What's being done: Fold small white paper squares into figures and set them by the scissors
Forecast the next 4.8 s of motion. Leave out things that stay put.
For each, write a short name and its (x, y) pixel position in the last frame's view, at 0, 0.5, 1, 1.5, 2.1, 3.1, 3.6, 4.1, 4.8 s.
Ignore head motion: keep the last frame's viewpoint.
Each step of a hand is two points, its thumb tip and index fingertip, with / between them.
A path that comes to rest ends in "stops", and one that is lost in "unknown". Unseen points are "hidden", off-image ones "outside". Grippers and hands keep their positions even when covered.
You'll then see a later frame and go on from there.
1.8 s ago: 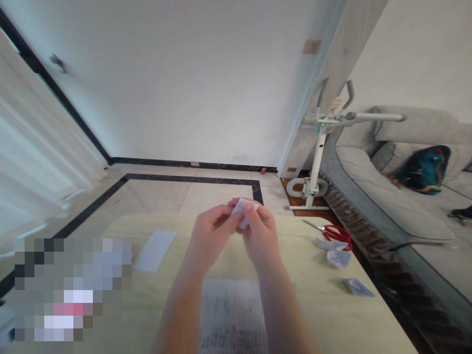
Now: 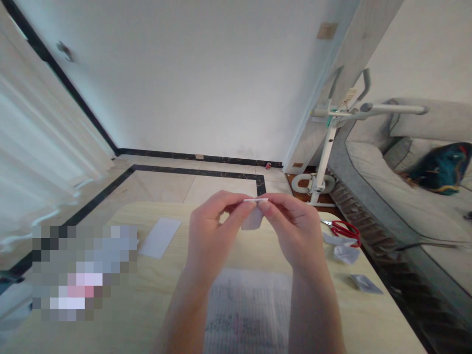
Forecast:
left hand: (251, 202)/(254, 202) (250, 201)/(251, 205) (248, 201)/(250, 205) (249, 202)/(252, 203) (251, 208)/(254, 213) (250, 207)/(259, 208) (249, 208)/(259, 208) (249, 207)/(254, 207) (245, 209)/(250, 213)
right hand: (261, 203)/(255, 201) (261, 203)/(253, 201) (262, 203)/(254, 200) (262, 203)/(255, 201) (260, 208)/(256, 205) (262, 210)/(257, 208) (263, 209)/(260, 208) stops

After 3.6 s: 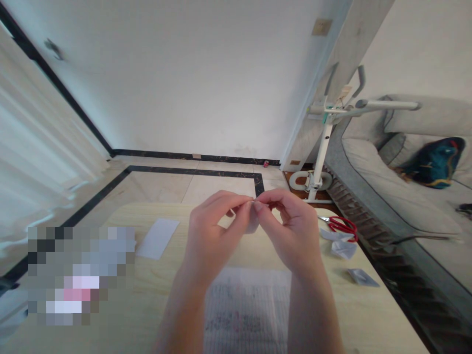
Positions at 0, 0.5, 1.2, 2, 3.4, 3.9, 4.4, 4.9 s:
small white paper square: (251, 219) (250, 218) (249, 221) (249, 218) (250, 216) (254, 212) (256, 203) (253, 206)
left hand: (246, 206)/(256, 205) (245, 204)/(251, 205) (241, 207)/(246, 211) (241, 204)/(242, 208) (247, 206)/(251, 208) (253, 212)/(252, 223) (254, 209)/(262, 207) (247, 208)/(255, 197)
right hand: (260, 206)/(256, 206) (261, 207)/(256, 206) (259, 208)/(257, 209) (263, 206)/(259, 207) (262, 204)/(257, 205) (265, 199)/(262, 199) (272, 195)/(269, 195) (262, 200)/(258, 202)

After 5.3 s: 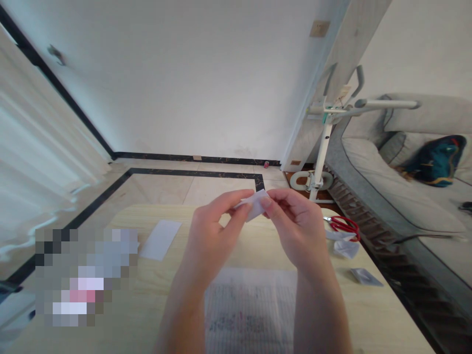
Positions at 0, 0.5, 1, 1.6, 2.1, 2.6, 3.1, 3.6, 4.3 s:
small white paper square: (255, 206) (256, 207) (259, 206) (258, 203) (253, 200) (247, 196) (248, 212) (245, 214) (247, 222)
left hand: (247, 205)/(255, 194) (250, 210)/(258, 196) (251, 207)/(257, 195) (249, 206)/(256, 190) (246, 205)/(249, 188) (240, 199)/(241, 207) (248, 208)/(247, 234) (244, 201)/(236, 230) (241, 204)/(228, 237)
right hand: (264, 200)/(260, 201) (264, 199)/(259, 203) (266, 198)/(261, 200) (264, 198)/(260, 199) (257, 205)/(256, 214) (252, 205)/(250, 213) (256, 210)/(261, 229) (254, 208)/(258, 231) (254, 210)/(261, 234)

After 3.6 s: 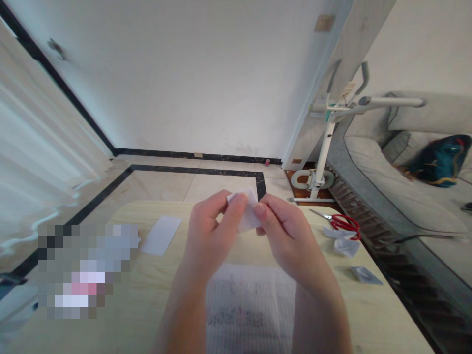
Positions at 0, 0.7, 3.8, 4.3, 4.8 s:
small white paper square: (246, 210) (248, 218) (252, 233) (250, 233) (255, 226)
left hand: (245, 197)/(237, 226) (242, 200)/(228, 233) unknown
right hand: (255, 204)/(259, 228) (255, 206)/(262, 230) (261, 219)/(273, 247) (262, 219)/(272, 247) (264, 214)/(276, 240)

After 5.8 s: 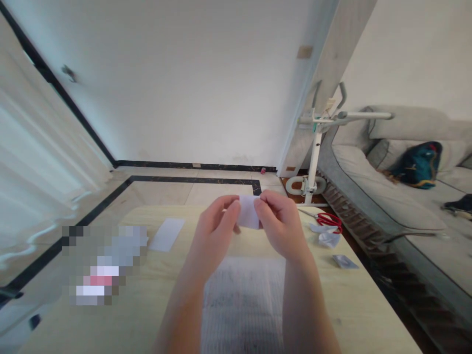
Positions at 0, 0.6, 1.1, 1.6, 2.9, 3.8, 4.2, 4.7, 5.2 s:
small white paper square: (249, 211) (248, 218) (265, 236) (276, 247) (353, 310) (398, 345) (342, 335) (248, 263) (249, 251)
large printed paper sheet: (242, 307) (242, 307) (242, 307) (242, 307) (246, 305) (243, 317) (244, 329) stops
left hand: (238, 201)/(244, 201) (222, 236)/(223, 256) (248, 272)/(246, 285) (267, 344)/(261, 308) (209, 308)/(212, 314) outside/(254, 320) outside/(250, 325) (238, 261)/(244, 280) (245, 250)/(245, 263)
right hand: (257, 202)/(265, 219) (257, 208)/(262, 226) (270, 231)/(274, 247) (283, 241)/(285, 255) (362, 307)/(362, 323) (409, 343)/outside (350, 325)/outside (258, 258)/(256, 274) (255, 248)/(257, 264)

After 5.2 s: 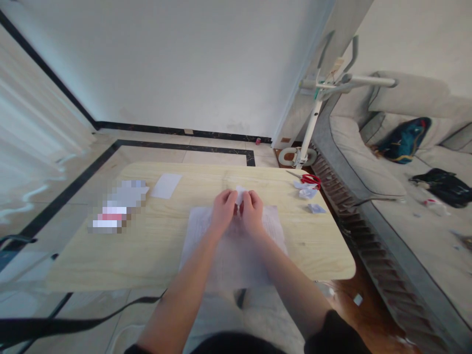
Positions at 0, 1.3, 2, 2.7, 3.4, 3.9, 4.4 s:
small white paper square: (240, 195) (240, 184) (239, 184) (240, 185) (238, 189) stops
left hand: (236, 193)/(236, 202) (238, 181)/(235, 187) (238, 182)/(235, 186) (241, 184)/(240, 189) (240, 182)/(238, 188) (238, 181)/(237, 188) unknown
right hand: (245, 193)/(245, 205) (243, 185)/(242, 193) (243, 185)/(243, 196) (242, 187)/(245, 197) (240, 190)/(243, 198) (239, 190)/(240, 195) (240, 188)/(239, 192)

